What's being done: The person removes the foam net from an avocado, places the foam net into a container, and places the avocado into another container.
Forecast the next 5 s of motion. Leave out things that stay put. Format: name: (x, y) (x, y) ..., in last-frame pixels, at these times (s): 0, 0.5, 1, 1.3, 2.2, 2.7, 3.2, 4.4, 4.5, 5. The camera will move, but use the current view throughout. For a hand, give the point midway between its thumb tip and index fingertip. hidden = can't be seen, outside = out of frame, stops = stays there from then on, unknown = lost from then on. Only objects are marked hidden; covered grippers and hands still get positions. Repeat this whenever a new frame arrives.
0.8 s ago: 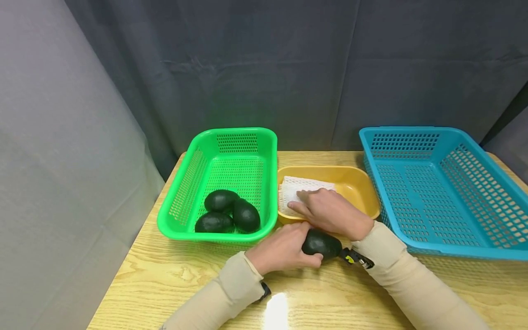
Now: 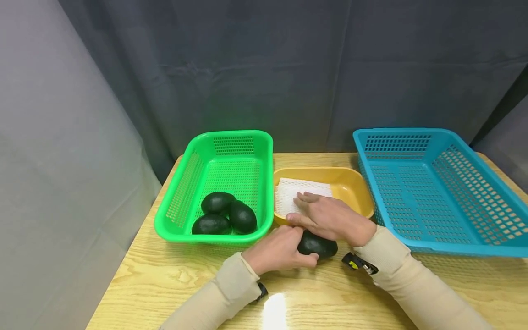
dark green avocado: (316, 244) (315, 245) (315, 246) (315, 246) (319, 241) (302, 224) (284, 209) (246, 183) (245, 182) (241, 183)
left hand: (319, 244) (323, 241) (324, 245) (324, 245) (327, 239) (309, 223) (291, 209) (256, 183) (254, 183) (251, 184)
right hand: (299, 206) (304, 206) (302, 209) (305, 211) (311, 205) (307, 197) (290, 193) (265, 172) unknown

